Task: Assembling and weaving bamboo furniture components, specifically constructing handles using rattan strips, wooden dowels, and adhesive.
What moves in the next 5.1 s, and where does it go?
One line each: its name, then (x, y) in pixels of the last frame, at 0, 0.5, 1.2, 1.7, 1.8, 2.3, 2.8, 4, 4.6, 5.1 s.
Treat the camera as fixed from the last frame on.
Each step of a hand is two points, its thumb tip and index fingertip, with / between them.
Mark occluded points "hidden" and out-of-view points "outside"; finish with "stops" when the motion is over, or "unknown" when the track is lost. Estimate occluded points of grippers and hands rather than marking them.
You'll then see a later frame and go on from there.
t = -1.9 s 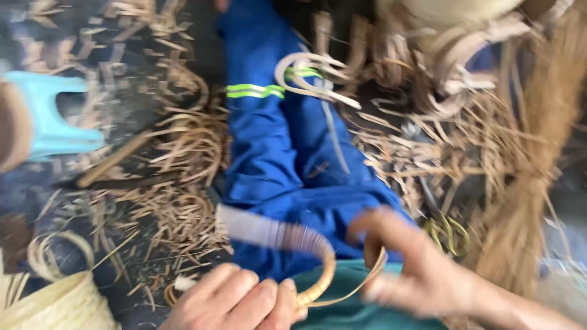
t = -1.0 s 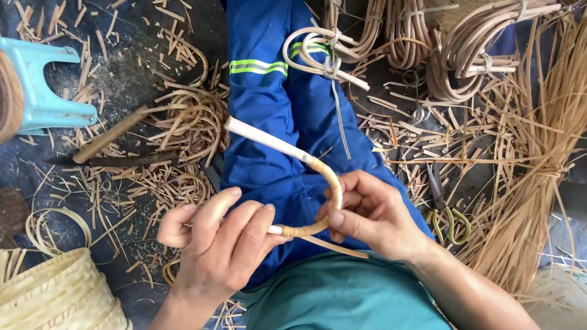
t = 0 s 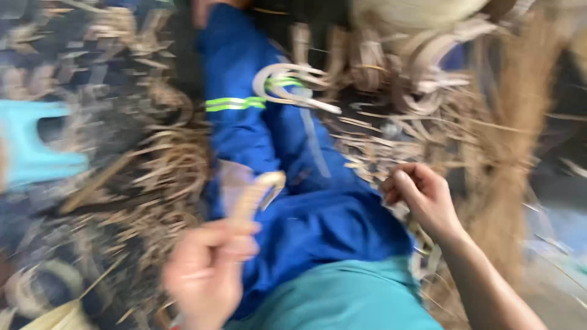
U-shaped handle with wrapped bend: (261, 186) (264, 155) (273, 173) (244, 170) (264, 172) (305, 176) (244, 150) hidden hidden hidden
scissors with yellow-green handles: (417, 210) (417, 210) (404, 207) (400, 213) (398, 215) (296, 230) (387, 152) (370, 175) stops
long thin rattan strip: hidden hidden hidden hidden hidden hidden hidden hidden outside (354, 137)
left hand: (235, 238)/(232, 236) (250, 207)/(258, 189) (267, 196)/(275, 173) (243, 194)/(251, 168) (260, 198)/(269, 171) (291, 210)/(303, 195) (218, 193)/(220, 172) (224, 156)/(200, 134) (206, 152)/(186, 136) (264, 122)/(307, 136)
right hand: (400, 173)/(390, 174) (408, 236)/(423, 230) (416, 226)/(416, 218) unknown

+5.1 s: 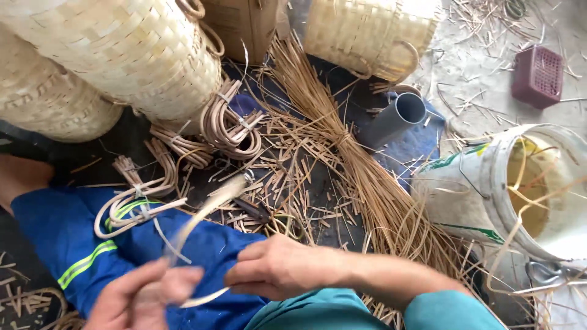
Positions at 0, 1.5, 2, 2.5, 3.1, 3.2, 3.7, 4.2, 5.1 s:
long thin rattan strip: (193, 225) (580, 160) outside (374, 93) (243, 207) (227, 191) (229, 196) (565, 288) (386, 282)
right hand: (238, 293)/(230, 286) (576, 154)/(562, 153) outside (405, 190)/(390, 182) (319, 151)/(309, 146) (310, 148)/(303, 143) (274, 207)/(266, 218) outside (278, 265)/(282, 249)

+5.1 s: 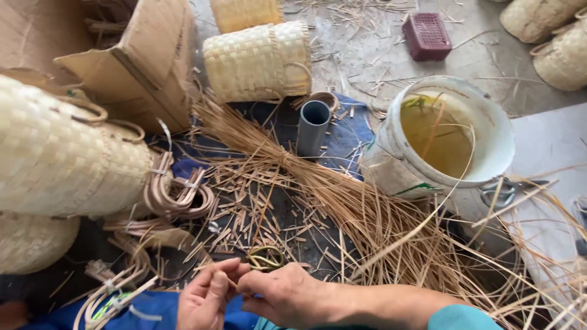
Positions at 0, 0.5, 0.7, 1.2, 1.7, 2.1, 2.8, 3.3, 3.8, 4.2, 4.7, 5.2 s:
long thin rattan strip: (367, 266) (268, 229) (334, 228) (153, 230) (102, 321) (147, 168) (282, 195) (233, 230) (226, 266) (258, 222) (220, 191) (200, 225)
bare U-shaped rattan rod: hidden hidden hidden hidden hidden hidden (107, 296) outside outside outside outside outside
right hand: (253, 296)/(251, 279) (371, 162)/(368, 163) (435, 124)/(438, 122) (156, 282)/(170, 277) (273, 204)/(264, 196) (335, 131)/(335, 121) (289, 187)/(281, 181) (248, 232)/(241, 225) outside outside (204, 258)/(199, 257) outside

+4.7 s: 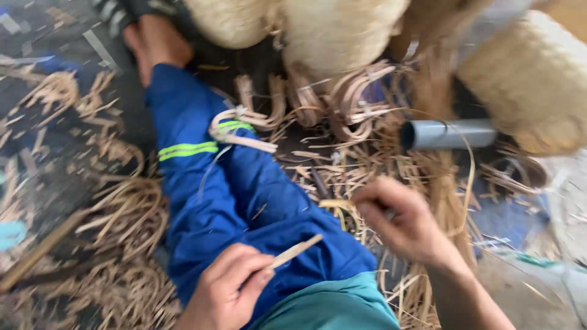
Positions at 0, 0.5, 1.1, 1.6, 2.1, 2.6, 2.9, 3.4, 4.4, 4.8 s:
long thin rattan strip: (468, 192) (410, 188) (405, 190) (407, 175) (405, 180) (377, 190) (382, 190) (381, 197) (418, 178) (323, 196)
bare U-shaped rattan rod: (284, 257) (270, 269) (279, 273) (254, 266) (273, 258) (276, 247) (275, 248) (276, 249) (297, 258) (280, 246)
left hand: (268, 268)/(266, 256) (273, 279)/(267, 256) (280, 281)/(274, 268) (255, 272)/(244, 263) (269, 266)/(259, 261) (271, 256)/(263, 251) (270, 258)/(264, 253) (273, 258)/(268, 254) (286, 265)/(287, 255) (271, 249)/(273, 246)
right hand: (371, 204)/(367, 198) (313, 255)/(304, 248) (317, 268)/(291, 267) (353, 217)/(341, 206) (330, 236)/(323, 231) (294, 266)/(294, 263) (291, 268)/(293, 270) (297, 274)/(282, 256) (284, 250)/(300, 248) (331, 199)/(333, 196)

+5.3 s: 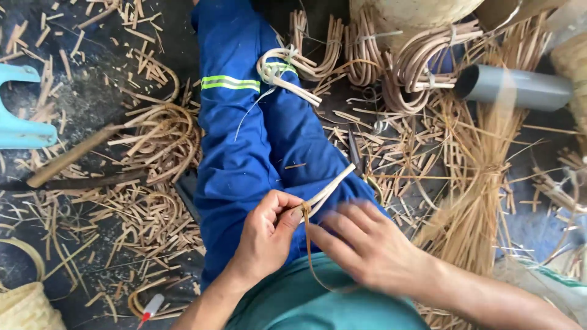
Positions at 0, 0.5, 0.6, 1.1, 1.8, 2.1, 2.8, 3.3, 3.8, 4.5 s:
long thin rattan strip: (321, 280) (368, 234) (364, 225) (376, 224) (378, 202) (442, 188) (401, 213) (357, 183) (347, 181) (336, 220)
bare U-shaped rattan rod: (307, 207) (315, 220) (320, 220) (326, 224) (320, 221) (311, 212) (324, 221) (320, 215) (313, 207) (313, 210)
left hand: (299, 210)/(301, 208) (313, 221)/(307, 220) (314, 220)/(309, 218) (320, 229)/(316, 225) (307, 224)/(309, 218) (302, 215)/(303, 213) (314, 227)/(310, 221) (308, 217)/(311, 208) (302, 212)/(308, 208) (304, 215)/(310, 212)
right hand: (332, 262)/(320, 243) (315, 210)/(319, 206) (315, 204)/(320, 203) (320, 209)/(324, 211) (390, 138)/(391, 133) (342, 237)/(328, 220) (313, 201)/(319, 207) (373, 156)/(376, 152) (390, 216)/(379, 195) (349, 237)/(335, 221)

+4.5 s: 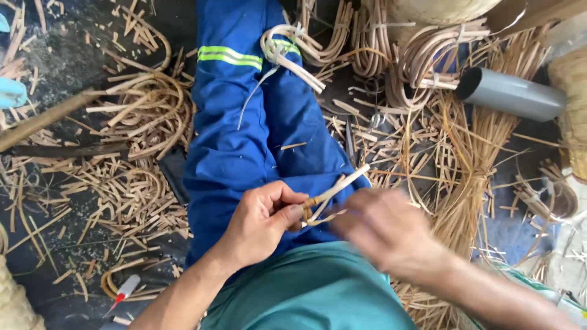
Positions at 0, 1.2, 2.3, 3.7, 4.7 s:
long thin rattan strip: (335, 215) (328, 229) (345, 248) (353, 186) (425, 238)
bare U-shaped rattan rod: (310, 203) (319, 206) (315, 217) (317, 213) (324, 223)
left hand: (301, 207)/(307, 205) (306, 212)/(312, 207) (318, 230)/(317, 228) (302, 219)/(303, 207) (310, 233)/(311, 226)
right hand: (347, 234)/(336, 217) (346, 247)/(337, 253) (339, 240)/(322, 225) (380, 200)/(387, 174) (336, 258)/(334, 244)

